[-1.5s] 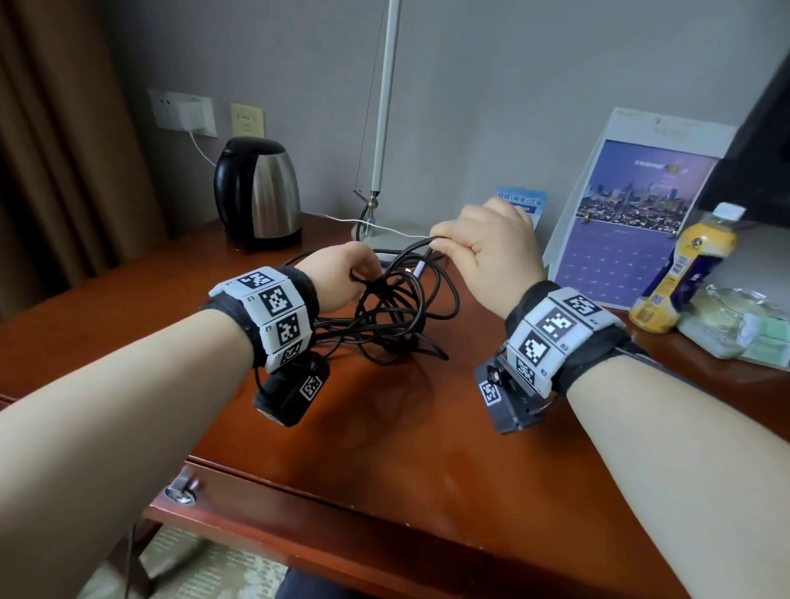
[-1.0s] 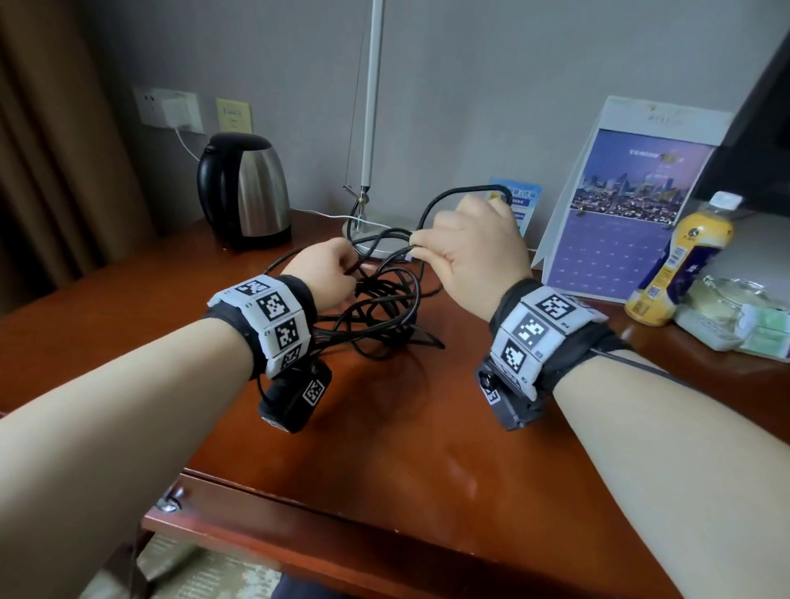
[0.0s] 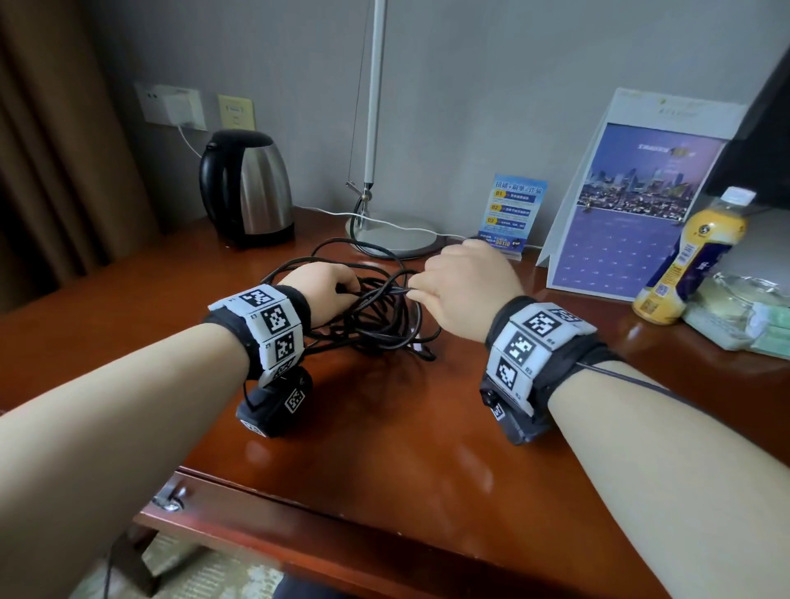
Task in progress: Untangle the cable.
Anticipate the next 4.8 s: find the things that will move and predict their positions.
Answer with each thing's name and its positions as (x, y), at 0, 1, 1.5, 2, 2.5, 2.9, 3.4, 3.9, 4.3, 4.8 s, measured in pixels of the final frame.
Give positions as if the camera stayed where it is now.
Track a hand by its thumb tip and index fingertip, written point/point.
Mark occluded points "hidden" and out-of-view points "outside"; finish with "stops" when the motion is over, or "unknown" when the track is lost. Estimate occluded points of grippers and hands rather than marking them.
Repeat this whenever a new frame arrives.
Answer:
long black cable: (377, 309) (387, 311) (376, 318) (378, 325) (343, 327) (340, 331) (360, 329) (368, 333) (350, 338) (349, 352)
left hand: (351, 294)/(356, 294) (391, 267)/(370, 271) (341, 236)/(344, 245) (359, 240)/(359, 260) (270, 216)/(282, 245) (229, 249)/(241, 256) (250, 225)/(253, 196) (337, 220)/(373, 203) (331, 234)/(370, 218) (299, 242)/(330, 227)
right hand: (408, 284)/(422, 300) (420, 261)/(423, 239) (439, 295)/(426, 283) (429, 292)/(421, 289) (433, 317)/(418, 324) (449, 313)/(420, 316) (451, 323)/(402, 331) (403, 329)/(390, 332) (366, 350)/(393, 371) (442, 292)/(444, 294)

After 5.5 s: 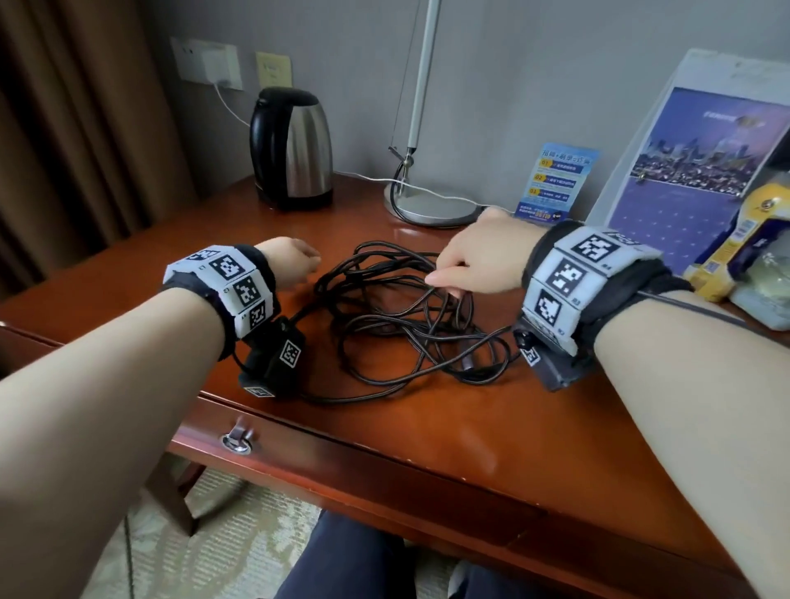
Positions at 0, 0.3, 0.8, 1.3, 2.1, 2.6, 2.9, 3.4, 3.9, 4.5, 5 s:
long black cable: (401, 316) (404, 310) (423, 298) (433, 274) (423, 278) (423, 282) (423, 285) (418, 291) (395, 291) (421, 297) (427, 297)
left hand: (322, 262)/(320, 262) (353, 279)/(359, 256) (383, 245)/(393, 265) (448, 171)/(443, 168) (422, 183)/(421, 186) (434, 186)/(430, 192) (422, 184)/(427, 201) (421, 210)/(406, 170) (373, 215)/(312, 161) (399, 356)/(407, 288) (387, 327)/(400, 291)
right hand: (421, 272)/(456, 292) (421, 249)/(440, 270) (424, 254)/(418, 263) (477, 149)/(468, 153) (569, 80)/(552, 118) (529, 95)/(513, 122) (568, 108)/(545, 116) (573, 96)/(551, 118) (572, 222)/(543, 224) (560, 269)/(538, 262) (481, 335)/(487, 333)

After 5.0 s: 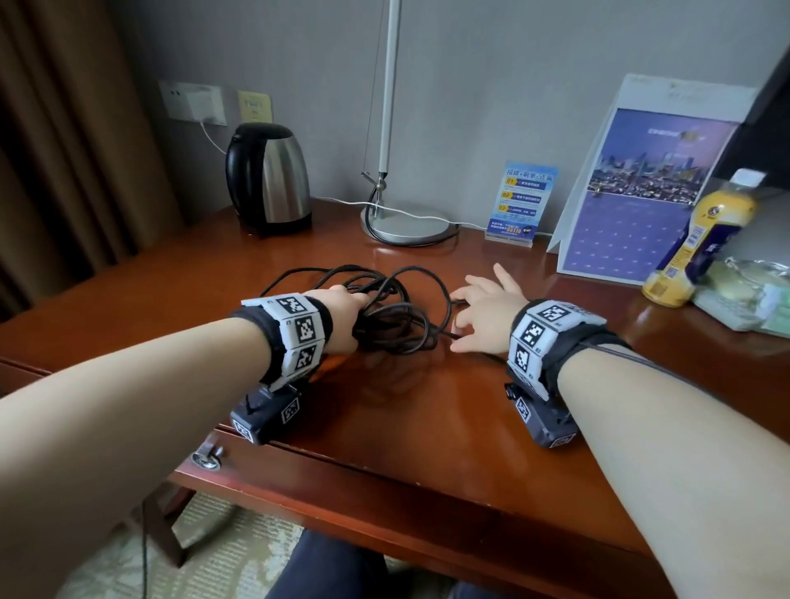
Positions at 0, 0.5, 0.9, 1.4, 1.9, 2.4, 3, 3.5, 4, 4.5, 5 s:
long black cable: (393, 311) (401, 285) (392, 306) (419, 326) (424, 341) (417, 323) (427, 320) (422, 327) (436, 331) (429, 319) (412, 310)
left hand: (352, 342)/(367, 306) (400, 270)/(389, 237) (355, 245)/(360, 238) (406, 298)/(407, 279) (414, 299)/(403, 285) (399, 273)/(395, 241) (415, 223)/(413, 204) (375, 220)/(357, 241) (399, 201)/(369, 227) (409, 184)/(383, 213) (255, 149)/(240, 179)
right hand: (445, 346)/(454, 344) (480, 188)/(465, 192) (515, 163)/(496, 178) (536, 167)/(512, 185) (447, 268)/(435, 284) (460, 240)/(460, 269) (488, 231)/(476, 255) (503, 250)/(519, 277) (525, 243)/(528, 265) (498, 213)/(483, 225) (513, 252)/(505, 255)

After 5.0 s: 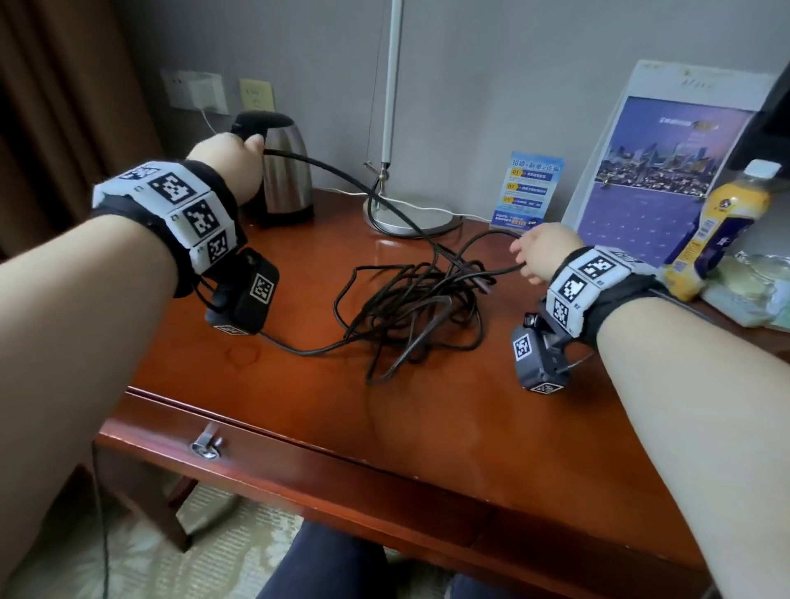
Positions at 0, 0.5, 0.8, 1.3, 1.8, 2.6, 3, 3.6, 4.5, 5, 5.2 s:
long black cable: (413, 303) (376, 298) (380, 299) (380, 298) (369, 304) (374, 274) (378, 289) (374, 289) (382, 305) (401, 293) (390, 269)
left hand: (254, 136)/(239, 168) (312, 230)/(314, 229) (348, 204)/(339, 208) (221, 120)/(217, 149) (222, 222)/(251, 211) (275, 180)/(295, 139) (337, 192)/(335, 203) (268, 259)/(264, 262) (337, 239)/(356, 247) (392, 288)/(393, 246) (368, 270)/(369, 238)
right hand: (517, 244)/(509, 248) (431, 229)/(423, 235) (432, 227)/(423, 237) (456, 247)/(458, 246) (392, 318)/(405, 316) (380, 94)/(366, 103) (345, 177)/(347, 200) (431, 269)/(433, 254) (459, 254)/(467, 275) (433, 271)/(428, 281) (425, 215)/(406, 217)

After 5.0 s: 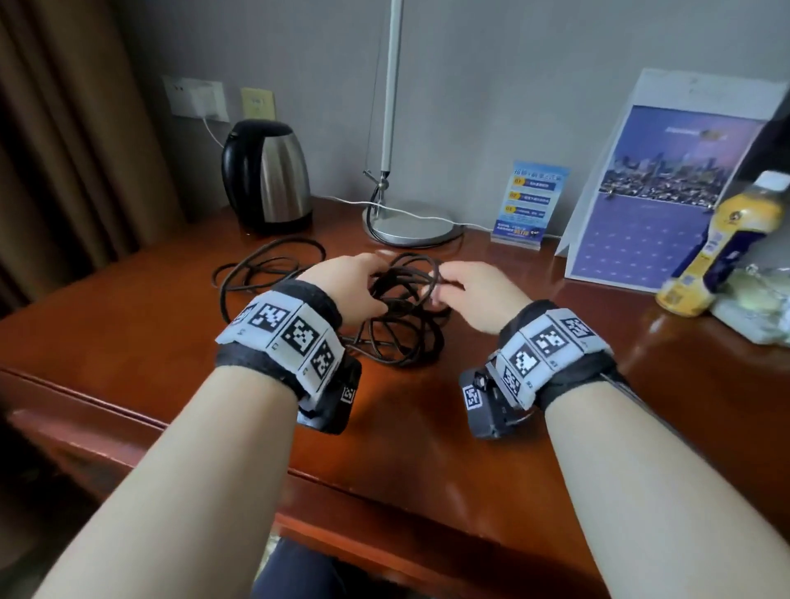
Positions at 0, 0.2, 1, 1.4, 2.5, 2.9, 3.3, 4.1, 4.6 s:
long black cable: (395, 309) (384, 284) (368, 299) (354, 302) (374, 303) (365, 298) (364, 302) (353, 322) (348, 314)
left hand: (385, 304)/(388, 260) (361, 285)/(363, 252) (285, 289)/(298, 287) (251, 268)/(242, 253) (183, 126)/(213, 117) (336, 222)/(326, 192) (330, 262)/(337, 271) (325, 269)/(335, 268) (309, 258)/(321, 247)
right hand: (428, 287)/(423, 297) (420, 229)/(400, 231) (433, 236)/(419, 248) (423, 238)/(404, 226) (441, 266)/(428, 268) (411, 214)/(397, 242) (460, 197)/(437, 214) (354, 276)/(348, 276) (373, 246)/(363, 240)

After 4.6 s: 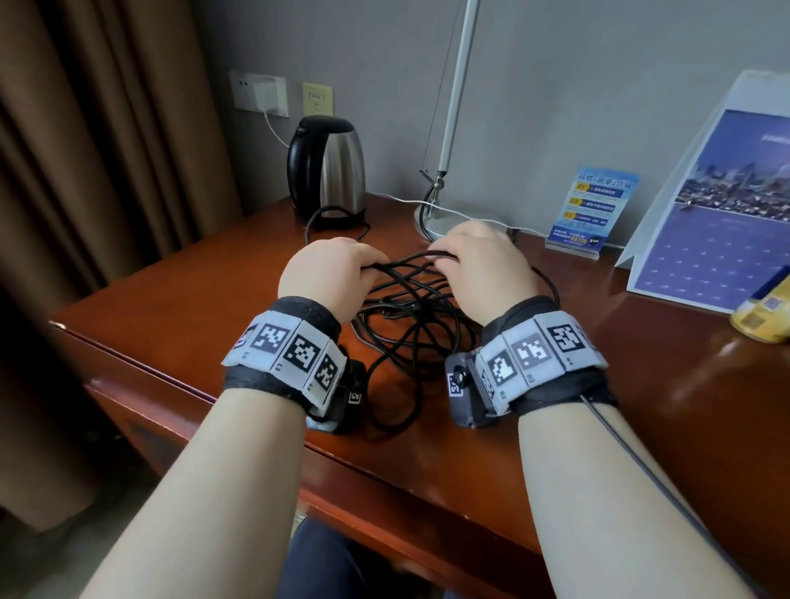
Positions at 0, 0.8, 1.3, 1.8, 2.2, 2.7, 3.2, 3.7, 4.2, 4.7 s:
long black cable: (410, 315) (403, 303) (399, 307) (401, 312) (396, 306) (393, 312) (396, 312) (404, 307) (400, 304) (397, 315)
left hand: (377, 257)/(387, 246) (355, 254)/(360, 243) (344, 266)/(351, 254) (353, 266)/(358, 258) (357, 266)/(359, 265) (363, 262)/(364, 262) (370, 253)/(376, 250) (351, 260)/(351, 266) (361, 251)/(358, 247) (340, 252)/(341, 268)
right hand: (440, 248)/(429, 241) (455, 220)/(450, 229) (465, 228)/(455, 228) (455, 243)/(446, 244) (431, 226)/(420, 238) (397, 233)/(385, 238) (397, 239)/(388, 241) (475, 215)/(467, 223) (422, 195)/(412, 197) (411, 266)/(404, 274)

